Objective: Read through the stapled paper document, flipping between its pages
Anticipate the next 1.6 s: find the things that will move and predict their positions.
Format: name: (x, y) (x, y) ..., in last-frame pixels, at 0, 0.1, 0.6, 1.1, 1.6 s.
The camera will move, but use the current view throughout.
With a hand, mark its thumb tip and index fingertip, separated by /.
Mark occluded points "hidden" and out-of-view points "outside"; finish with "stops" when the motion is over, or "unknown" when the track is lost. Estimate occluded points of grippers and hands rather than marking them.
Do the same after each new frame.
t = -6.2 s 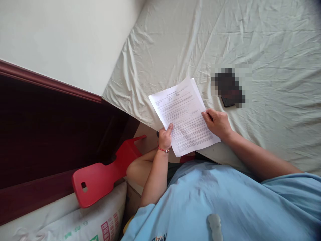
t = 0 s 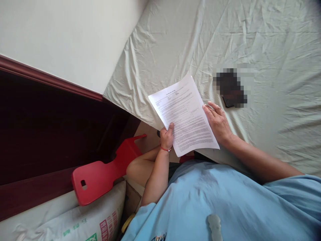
right hand: (205, 117)/(200, 106) (205, 117)/(200, 106) (203, 119)/(201, 104) (205, 116)/(205, 103) (205, 114)/(205, 101)

